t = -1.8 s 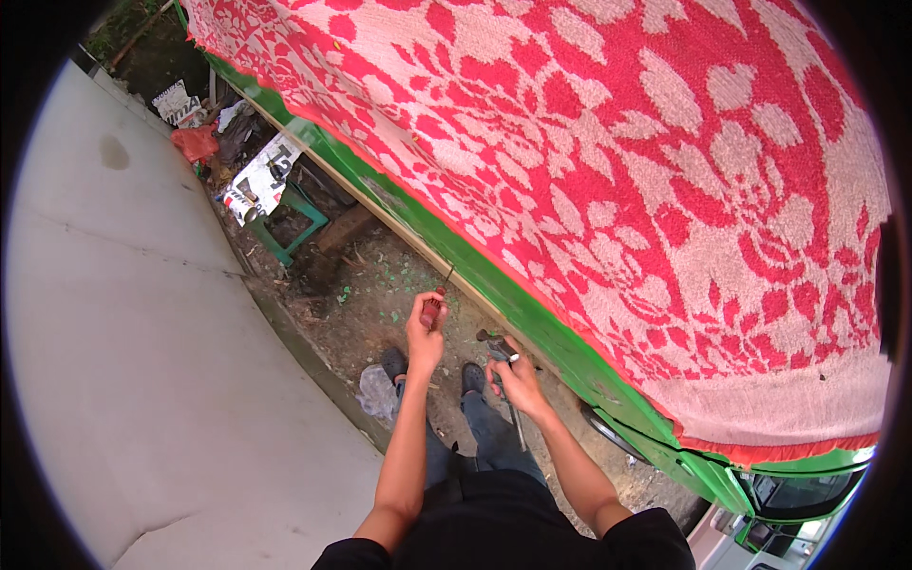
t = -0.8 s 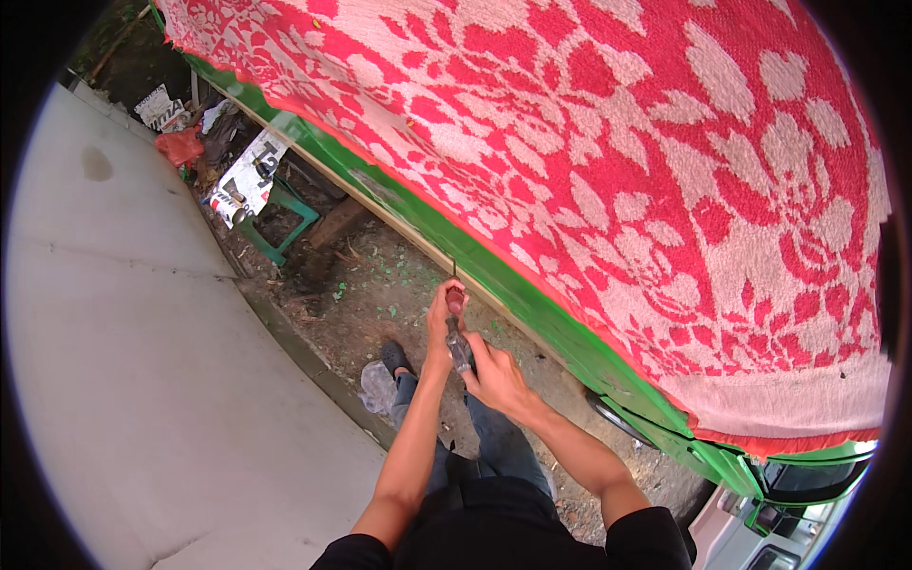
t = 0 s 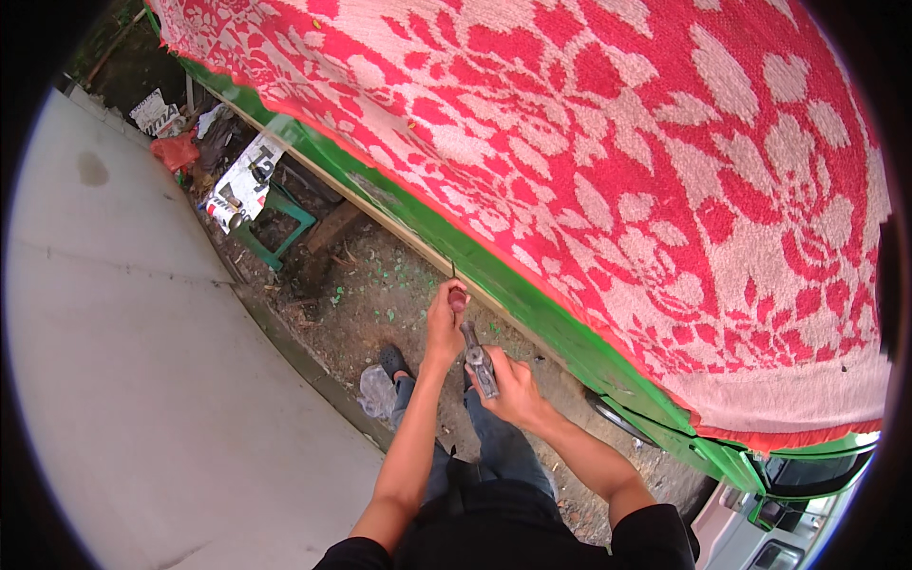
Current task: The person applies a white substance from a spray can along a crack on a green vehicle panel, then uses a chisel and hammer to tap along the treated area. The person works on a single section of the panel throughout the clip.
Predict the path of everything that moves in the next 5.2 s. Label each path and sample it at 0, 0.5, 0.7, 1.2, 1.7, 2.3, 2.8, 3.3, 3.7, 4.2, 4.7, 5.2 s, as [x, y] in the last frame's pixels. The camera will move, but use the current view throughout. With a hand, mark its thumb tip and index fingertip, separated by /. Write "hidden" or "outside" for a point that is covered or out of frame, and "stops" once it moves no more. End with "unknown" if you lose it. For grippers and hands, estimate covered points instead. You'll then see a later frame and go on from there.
red-handled chisel: [457, 296] [463, 298] [462, 300] [425, 310] [438, 310] [438, 310] [444, 307] [446, 310] [447, 306] [457, 308] [458, 307] [462, 302]
metal hammer: [479, 363] [474, 346] [480, 361] [482, 362] [486, 366] [487, 364] [495, 369] [506, 369] [492, 365] [484, 362] stops
left hand: [459, 304]/[462, 289] [469, 310]/[468, 290] [468, 310]/[467, 293] [434, 293]/[434, 301] [447, 295]/[447, 302] [451, 294]/[448, 301] [453, 292]/[451, 297] [454, 293]/[452, 298] [455, 290]/[454, 295] [461, 292]/[464, 298] stops
right hand: [475, 373]/[480, 355] [477, 362]/[478, 338] [474, 373]/[478, 351] [471, 373]/[480, 360] [475, 378]/[486, 365] [476, 377]/[487, 363] [484, 378]/[494, 367] [494, 380]/[504, 369] [484, 376]/[493, 364] [487, 379]/[485, 358] [481, 382]/[480, 359] [482, 372]/[482, 346]

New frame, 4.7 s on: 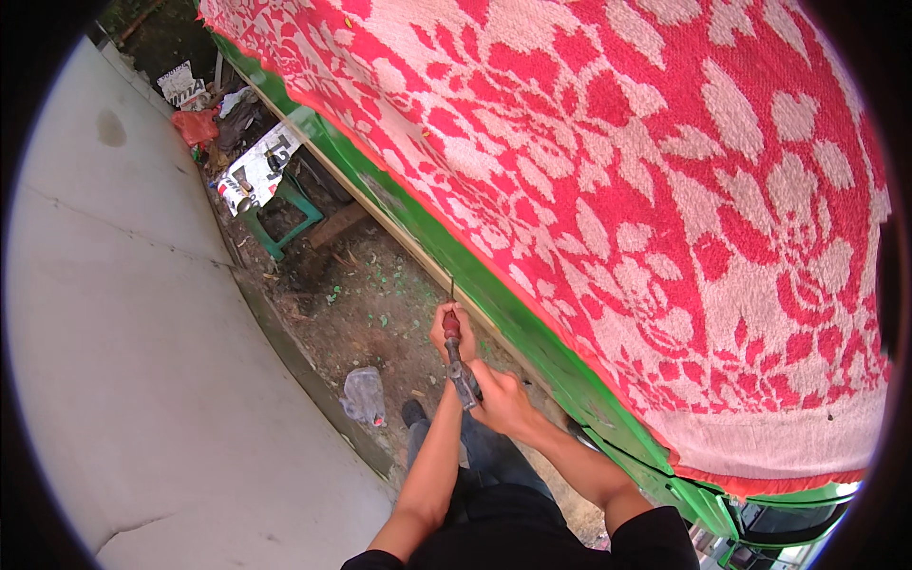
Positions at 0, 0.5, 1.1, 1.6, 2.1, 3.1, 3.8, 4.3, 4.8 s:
metal hammer: [462, 376] [464, 373] [476, 366] [477, 374] [460, 375] [456, 365] [466, 362] [479, 364] [484, 373]
right hand: [463, 395]/[465, 372] [466, 386]/[469, 360] [478, 386]/[485, 364] [475, 388]/[484, 373] [468, 393]/[468, 373] [459, 382]/[466, 360] [469, 381]/[474, 357] [478, 384]/[483, 357] [479, 390]/[487, 367]

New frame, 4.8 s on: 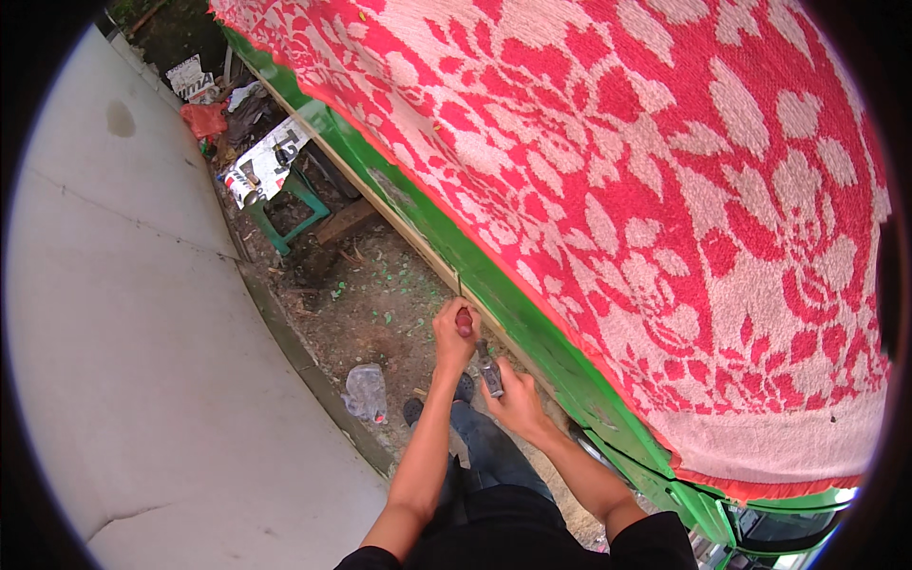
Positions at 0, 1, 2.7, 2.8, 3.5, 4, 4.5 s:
red-handled chisel: [463, 316] [463, 316] [457, 318] [457, 319] [451, 305] [446, 306] [458, 304]
metal hammer: [489, 370] [470, 375] [481, 372] [481, 374] [455, 350] [440, 362] [445, 348]
right hand: [483, 388]/[492, 365] [474, 387]/[476, 365] [475, 386]/[485, 371] [475, 387]/[484, 373] [461, 376]/[461, 350] [445, 378]/[449, 349] [444, 370]/[453, 346]

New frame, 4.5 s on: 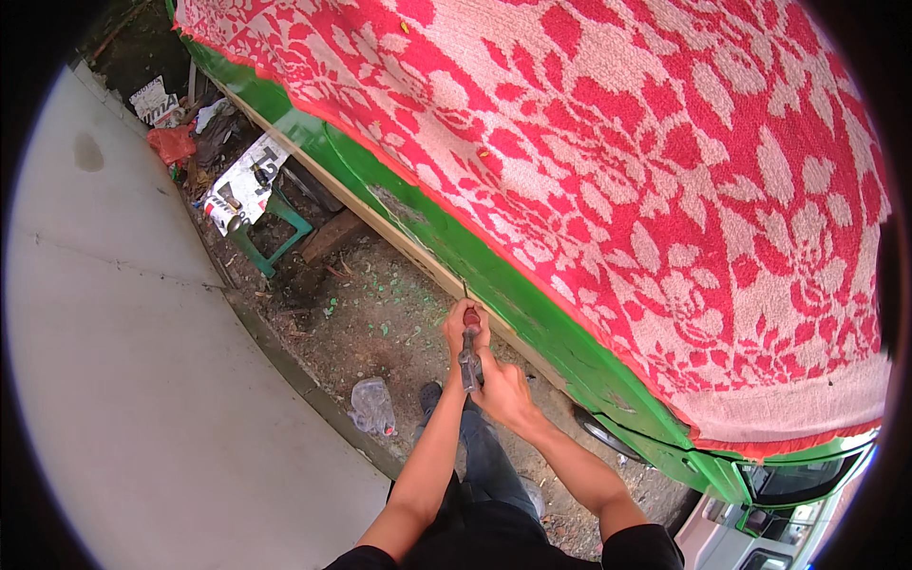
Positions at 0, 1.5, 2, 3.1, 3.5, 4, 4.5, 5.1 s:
red-handled chisel: [472, 315] [456, 316] hidden [450, 306] [449, 306] [441, 313] [441, 316] [447, 312]
metal hammer: [470, 362] [450, 373] [456, 378] [448, 351] [444, 347] [464, 354] [453, 371] [440, 365]
right hand: [472, 383]/[478, 358] [452, 389]/[459, 359] [455, 398]/[466, 373] [453, 376]/[460, 347] [452, 370]/[460, 338] [465, 373]/[475, 349] [454, 394]/[461, 368] [447, 386]/[458, 362]

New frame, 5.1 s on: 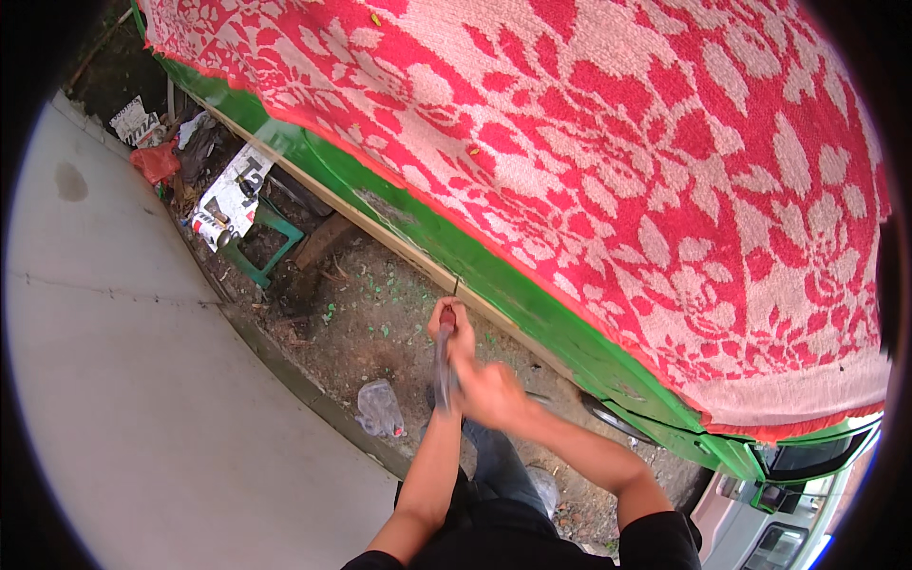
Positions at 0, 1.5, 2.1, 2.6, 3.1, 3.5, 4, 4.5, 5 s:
red-handled chisel: [447, 313] [456, 309] [451, 327] [461, 335] [481, 337] [476, 338] [485, 336] stops
metal hammer: [445, 370] [465, 338] [487, 370] [513, 389] [514, 406] [517, 403] [518, 401] [536, 425] [517, 388]
left hand: [454, 303]/[457, 308] [463, 299]/[464, 302] [465, 318]/[461, 316] [472, 337]/[470, 325] [478, 335]/[487, 324] [475, 329]/[475, 317] [482, 325]/[485, 313] stops
right hand: [454, 391]/[463, 366] [462, 379]/[469, 356] [484, 391]/[484, 367] [510, 403]/[508, 386] [516, 422]/[510, 401] [521, 415]/[515, 398] [518, 412]/[517, 396] [521, 426]/[523, 406] [515, 405]/[521, 394]

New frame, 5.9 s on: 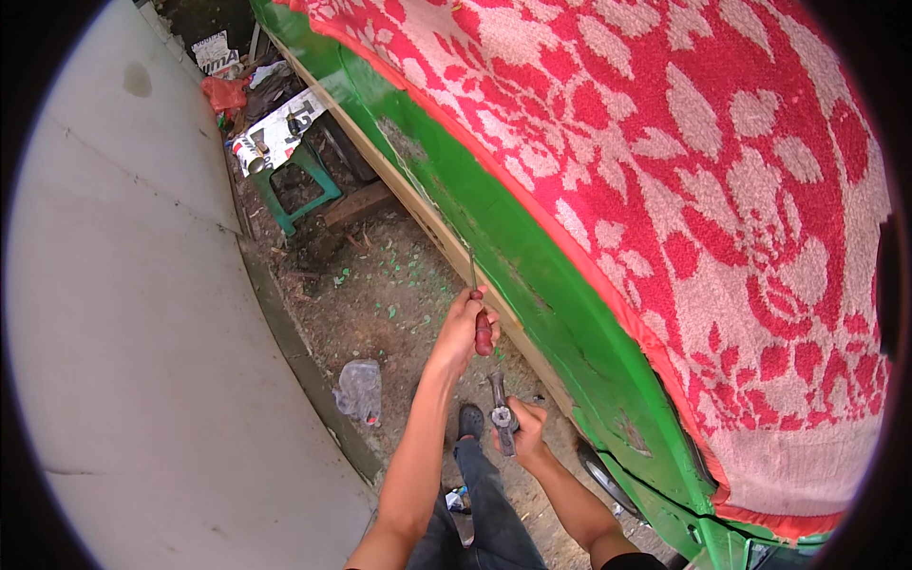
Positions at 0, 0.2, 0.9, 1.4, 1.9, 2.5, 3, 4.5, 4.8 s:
red-handled chisel: [482, 321] [482, 321] [475, 317] [477, 319] [469, 311] [467, 308] [468, 307] [460, 306] [461, 305]
metal hammer: [503, 416] [501, 418] [493, 440] [496, 410] [477, 389] [477, 438] [473, 422] [459, 405] [484, 373]
left hand: [480, 299]/[487, 290] [480, 299]/[488, 290] [474, 294]/[482, 284] [475, 297]/[484, 288] [468, 291]/[477, 282] [468, 286]/[479, 279] [467, 286]/[478, 277] stops
right hand: [489, 424]/[499, 414] [487, 425]/[498, 414] [482, 424]/[492, 412] [480, 424]/[492, 405] [472, 409]/[478, 393] [461, 418]/[473, 400] [460, 418]/[473, 401] [455, 415]/[466, 396] [471, 393]/[484, 375]

